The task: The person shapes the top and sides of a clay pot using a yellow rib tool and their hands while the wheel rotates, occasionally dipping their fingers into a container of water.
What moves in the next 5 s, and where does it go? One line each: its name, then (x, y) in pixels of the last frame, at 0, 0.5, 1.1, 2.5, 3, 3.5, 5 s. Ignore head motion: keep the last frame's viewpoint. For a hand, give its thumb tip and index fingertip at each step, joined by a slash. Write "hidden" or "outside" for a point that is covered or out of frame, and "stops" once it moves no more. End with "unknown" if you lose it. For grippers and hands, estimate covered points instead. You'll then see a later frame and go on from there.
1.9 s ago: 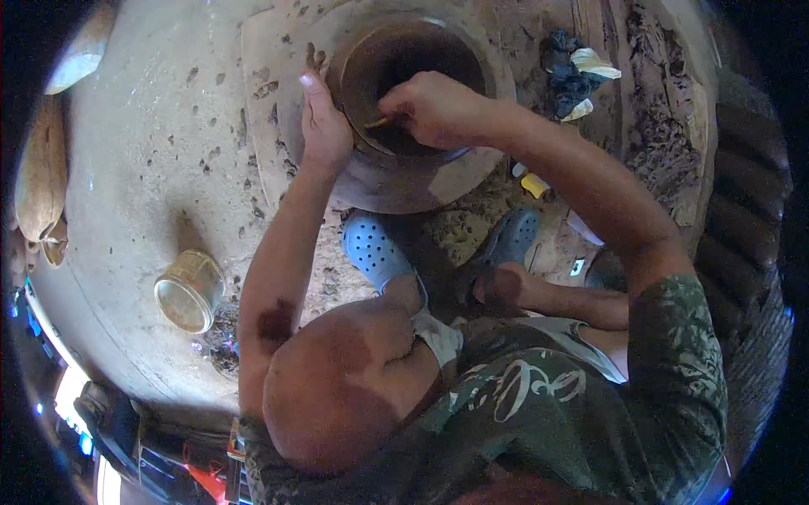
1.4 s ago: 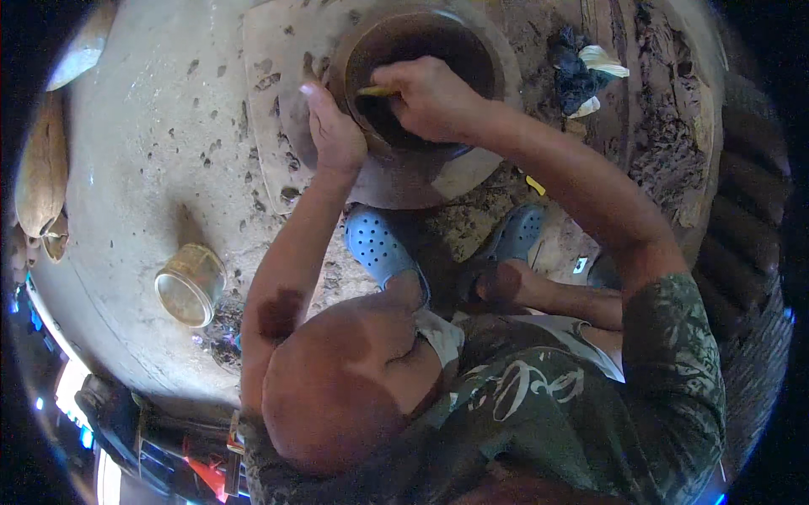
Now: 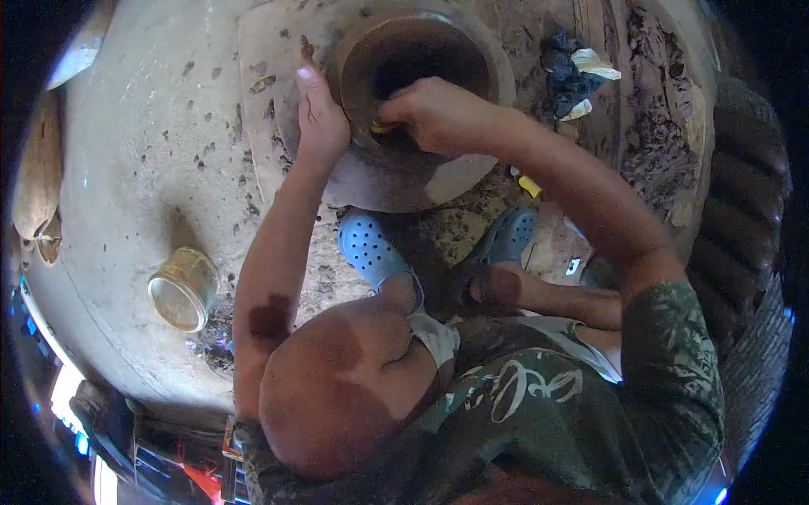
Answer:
yellow rib tool: (382, 125) (364, 107) (361, 97) (354, 95) (368, 68) (404, 70) (366, 81)
left hand: (299, 63)/(307, 44) (297, 67)/(317, 47) (287, 85)/(308, 57) (291, 77)/(318, 53) (280, 86)/(305, 58) (271, 83)/(291, 57) (281, 80)/(311, 58)
right hand: (413, 124)/(390, 120) (400, 112)/(377, 105) (383, 105)/(365, 97) (384, 103)/(364, 96) (388, 84)/(367, 72) (421, 88)/(403, 83) (386, 92)/(367, 85)

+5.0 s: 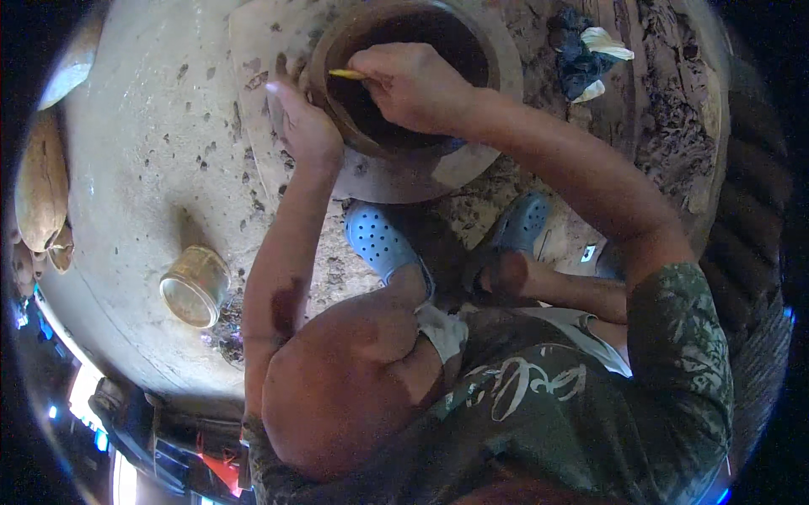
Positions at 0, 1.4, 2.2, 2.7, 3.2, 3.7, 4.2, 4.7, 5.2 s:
yellow rib tool: (349, 74) (353, 121) (537, 110) (451, 36) (375, 62) (388, 85) (400, 96) (403, 102) (408, 105)
brown clay pot: (404, 78) (399, 79) (399, 77) (408, 65) (411, 67) (420, 72) stops
round pottery wheel: (397, 95) (394, 95) (390, 91) (386, 87) (380, 89) (387, 92) stops
left hand: (260, 85)/(293, 56) (251, 76)/(270, 47) (348, 191)/(309, 140) (391, 205)/(347, 161) (357, 170)/(310, 126) (403, 207)/(359, 160) (401, 201)/(359, 149) (384, 182)/(342, 127) (347, 145)/(297, 103)
right hand: (372, 84)/(351, 79) (386, 121)/(365, 114) (541, 107)/(536, 94) (466, 54)/(474, 28) (389, 81)/(385, 72) (408, 92)/(398, 86) (435, 97)/(405, 94) (432, 98)/(405, 97) (434, 101)/(410, 101)

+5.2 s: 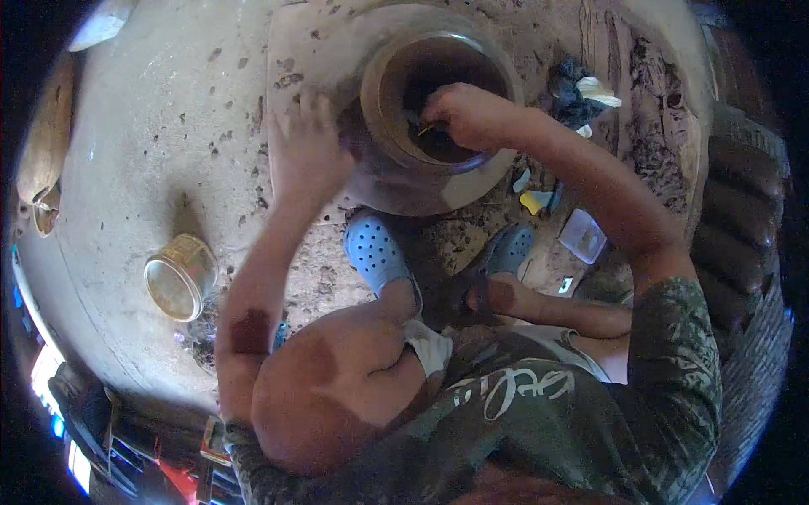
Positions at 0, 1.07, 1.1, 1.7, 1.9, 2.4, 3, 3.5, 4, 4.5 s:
yellow rib tool: (427, 128) (429, 132) (427, 133) (433, 124) (430, 125) (422, 134) (421, 160) (426, 165) (429, 169) (433, 167)
left hand: (365, 156)/(328, 108) (349, 138)/(306, 91) (356, 146)/(314, 98) (372, 169)/(339, 114) (397, 206)/(367, 147) (396, 212)/(369, 154) (374, 196)/(354, 140) (393, 224)/(380, 167) (387, 233)/(376, 181) (382, 202)/(353, 144)
right hand: (451, 127)/(429, 125) (459, 126)/(429, 128) (460, 126)/(429, 127) (454, 118)/(421, 119) (451, 117)/(417, 118) (448, 128)/(423, 129) (445, 162)/(423, 154) (453, 159)/(427, 156) (454, 168)/(431, 163) (465, 162)/(440, 162)

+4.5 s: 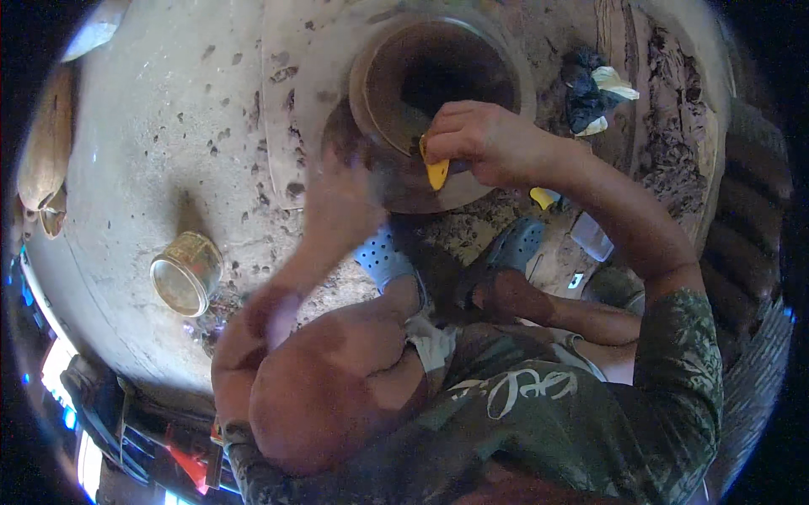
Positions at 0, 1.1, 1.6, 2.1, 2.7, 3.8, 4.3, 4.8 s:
yellow rib tool: (435, 165) (542, 93) (502, 84) (497, 109) (500, 120) (520, 166) (558, 91) (373, 95)
left hand: (385, 197)/(353, 138) (346, 161)/(334, 89) (381, 208)/(369, 163) (399, 242)/(389, 203) (394, 216)/(378, 192) (408, 241)/(382, 186) (364, 175)/(328, 120) (398, 233)/(381, 171)
right hand: (470, 160)/(442, 160) (542, 106)/(539, 85) (527, 91)/(515, 80) (530, 119)/(515, 106) (527, 132)/(513, 117) (515, 169)/(513, 162) (554, 108)/(550, 94) (396, 110)/(385, 97)

